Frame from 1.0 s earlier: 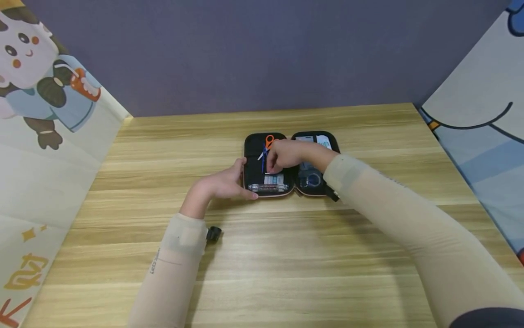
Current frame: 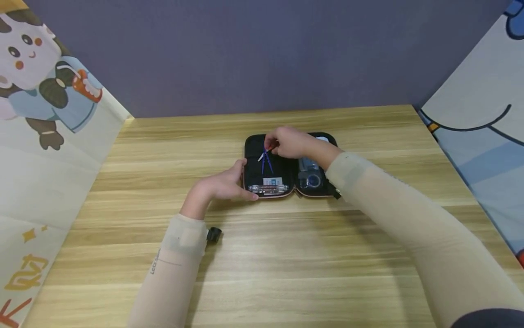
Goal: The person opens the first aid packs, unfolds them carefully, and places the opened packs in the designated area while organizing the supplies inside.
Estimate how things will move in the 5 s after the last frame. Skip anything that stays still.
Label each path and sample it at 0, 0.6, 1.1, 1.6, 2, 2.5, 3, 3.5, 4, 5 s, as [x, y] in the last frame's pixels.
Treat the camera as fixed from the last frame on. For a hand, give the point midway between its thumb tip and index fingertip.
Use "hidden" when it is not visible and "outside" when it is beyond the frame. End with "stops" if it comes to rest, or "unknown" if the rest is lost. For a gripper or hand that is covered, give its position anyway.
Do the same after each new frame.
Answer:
orange-handled scissors: [267, 150] [269, 150] [269, 150] [268, 156] [265, 162] [270, 161] [268, 158] [268, 145] stops
blue plastic tweezers: [266, 161] [262, 154] [265, 153] [264, 161] [263, 172] [268, 159] [276, 163] [268, 157] [265, 157] [263, 152]
right hand: [271, 154] [275, 149] [281, 149] [280, 161] [278, 171] [283, 162] [293, 162] [283, 160] [281, 163] [280, 157]

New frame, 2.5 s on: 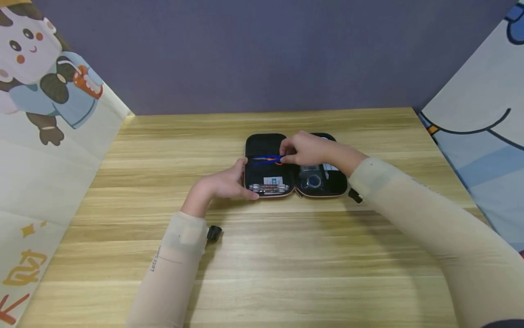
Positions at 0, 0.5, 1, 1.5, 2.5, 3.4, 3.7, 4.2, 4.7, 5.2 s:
orange-handled scissors: [271, 160] [269, 158] [269, 144] stops
blue plastic tweezers: [269, 159] [277, 162] [269, 157] [266, 157] [264, 152] [262, 147] stops
right hand: [284, 162] [294, 162] [284, 159] [282, 163] [281, 156] [279, 149] [305, 154] [336, 179] stops

